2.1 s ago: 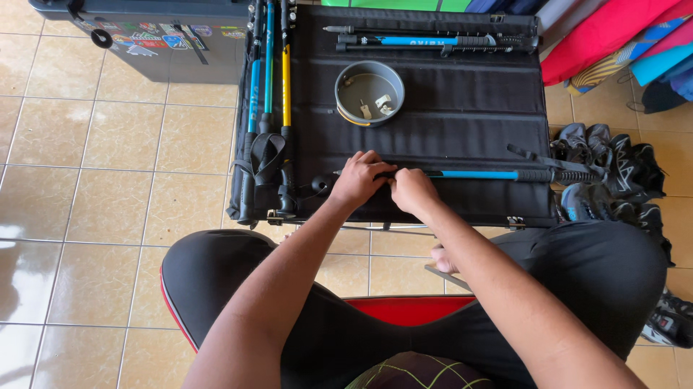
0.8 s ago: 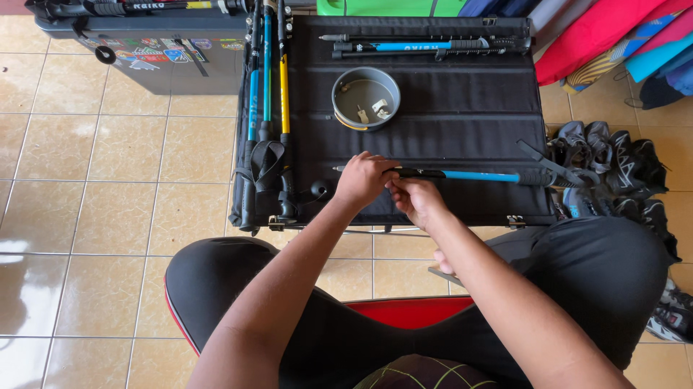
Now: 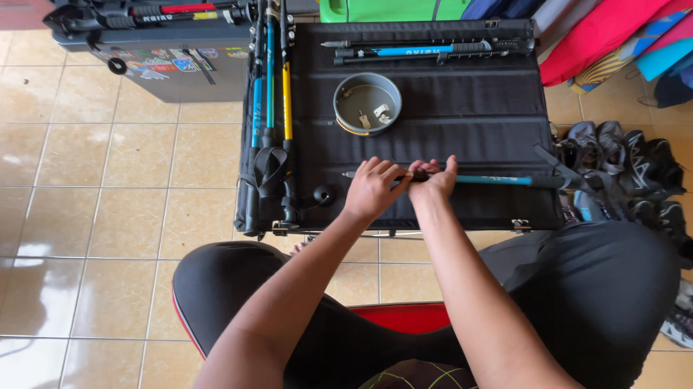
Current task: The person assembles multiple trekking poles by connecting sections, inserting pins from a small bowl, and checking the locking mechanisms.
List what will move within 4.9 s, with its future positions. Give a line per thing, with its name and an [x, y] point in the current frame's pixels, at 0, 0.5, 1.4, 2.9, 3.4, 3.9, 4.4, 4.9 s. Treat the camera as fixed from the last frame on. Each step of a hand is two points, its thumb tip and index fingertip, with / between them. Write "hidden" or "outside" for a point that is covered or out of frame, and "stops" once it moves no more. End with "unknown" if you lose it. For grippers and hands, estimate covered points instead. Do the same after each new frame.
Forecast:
left hand: [410, 177]/[404, 175] [398, 167]/[392, 169] [396, 181]/[403, 171] [394, 180]/[400, 170] [392, 182]/[396, 172] [388, 182]/[392, 168] [397, 183]/[397, 164] [396, 185]/[394, 167]
right hand: [454, 155]/[434, 162] [453, 165]/[435, 168] [400, 185]/[408, 191] [399, 186]/[407, 187] [396, 188]/[408, 184] [405, 182]/[400, 172] [404, 176]/[406, 171] [403, 177]/[398, 170]

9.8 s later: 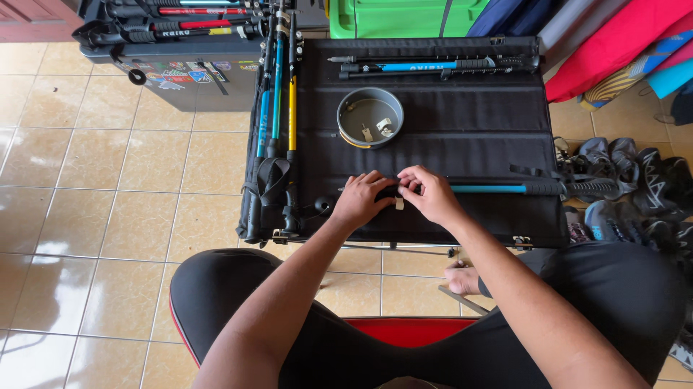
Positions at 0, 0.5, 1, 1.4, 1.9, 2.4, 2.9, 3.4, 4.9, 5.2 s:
blue trekking pole with black grip: [501, 189] [503, 188] [503, 189] [502, 189] [500, 187] [499, 188] [501, 188] [501, 189] [518, 197] [526, 198]
small silver lock lever: [400, 203] [400, 202] [400, 203] [400, 202] [397, 201] [399, 202] [404, 204] [402, 211] [380, 135] [380, 135]
small metal thumb nut: [401, 187] [401, 186] [405, 182] [402, 164] [375, 129] hidden hidden hidden hidden hidden
left hand: [395, 202]/[393, 183] [394, 202]/[393, 183] [396, 203]/[395, 184] [398, 202]/[395, 183] [396, 200]/[395, 182] [398, 201]/[396, 184] [397, 196]/[397, 184] [397, 194]/[396, 184] [385, 191]/[381, 184] [399, 196]/[391, 192]
right hand: [402, 191]/[400, 177] [404, 188]/[399, 175] [403, 180]/[399, 174] [400, 165]/[400, 158] [377, 131]/[376, 128] [405, 184]/[413, 200] [406, 201]/[408, 208] [407, 205]/[409, 213] [404, 206]/[406, 181] [404, 201]/[407, 190]

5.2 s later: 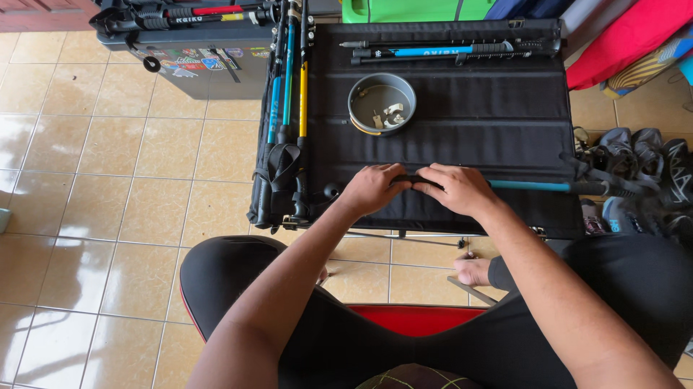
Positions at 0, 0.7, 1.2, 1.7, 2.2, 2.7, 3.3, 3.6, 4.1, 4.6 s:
blue trekking pole with black grip: [541, 186] [558, 183] [563, 187] [573, 180] [556, 183] [558, 181] [557, 186] [560, 186] [563, 182] [564, 181]
thin black pole section with pointed tip: hidden [386, 166] [387, 163] [371, 167] [353, 170] [341, 164] [336, 158] [328, 154] stops
left hand: [410, 183]/[402, 179] [367, 151]/[385, 154] [388, 168]/[384, 162] [401, 182]/[395, 163] [409, 180]/[404, 172] [404, 171]/[394, 166] [396, 171]/[397, 161] [397, 167]/[392, 157] [388, 160]/[383, 154] [394, 166]/[388, 155]
right hand: [414, 187]/[418, 177] [434, 177]/[435, 169] [432, 176]/[434, 167] [430, 179]/[431, 167] [419, 182]/[420, 173] [425, 177]/[428, 168] [425, 177]/[427, 169] [429, 174]/[431, 166] stops

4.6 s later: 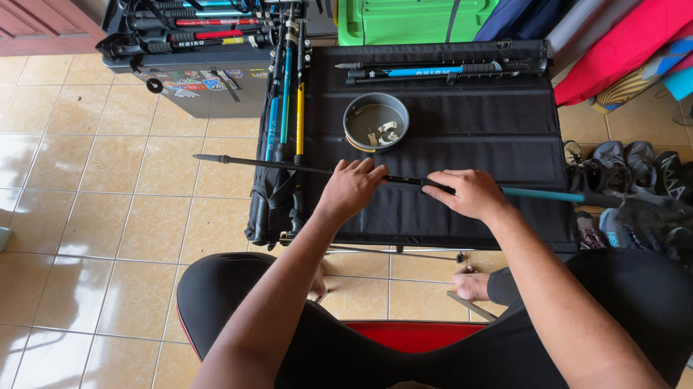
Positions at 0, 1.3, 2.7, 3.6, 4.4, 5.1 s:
blue trekking pole with black grip: [554, 196] [538, 204] [481, 209] [481, 209] [517, 203] [542, 206]
thin black pole section with pointed tip: [323, 171] [323, 171] [426, 165] [430, 168] stops
black pole section with clamp end: hidden hidden [369, 202] [369, 202] [386, 196] [386, 190]
left hand: [388, 183]/[383, 172] [393, 177]/[386, 172] [352, 161]/[356, 156] [365, 181]/[364, 168] [404, 205]/[402, 193] [388, 193]/[393, 188]
right hand: [426, 188]/[428, 181] [407, 199]/[408, 190] [503, 172]/[497, 164] [465, 178]/[464, 167] [412, 211]/[413, 195] [420, 201]/[420, 189]

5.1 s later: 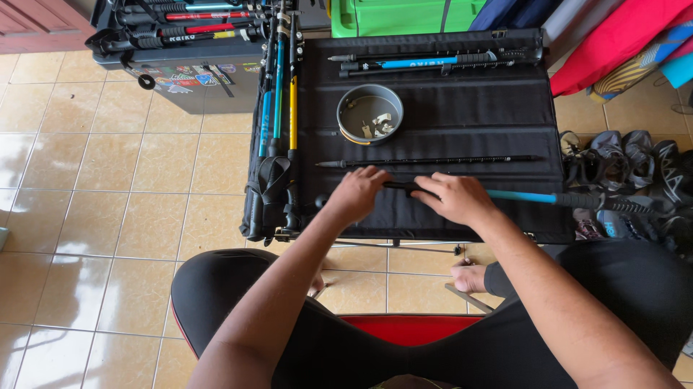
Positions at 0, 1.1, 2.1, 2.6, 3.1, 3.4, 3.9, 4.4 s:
blue trekking pole with black grip: [536, 197] [551, 187] [540, 189] [542, 186] [556, 180] [530, 200] [483, 207] [431, 205]
black pole section with clamp end: [379, 184] [353, 165] [322, 177] [314, 177] [305, 166] [312, 167] [337, 177] [332, 184]
left hand: [382, 187]/[387, 182] [377, 173]/[376, 163] [401, 187]/[400, 178] [400, 186]/[402, 173] [385, 173]/[382, 164] [392, 171]/[393, 162] [403, 192]/[430, 177] [405, 185]/[414, 172]
right hand: [414, 195]/[414, 182] [433, 183]/[429, 168] [420, 189]/[416, 176] [424, 188]/[420, 176] [442, 177]/[439, 164] [414, 192]/[413, 180] [395, 211]/[387, 204] [434, 191]/[431, 158]

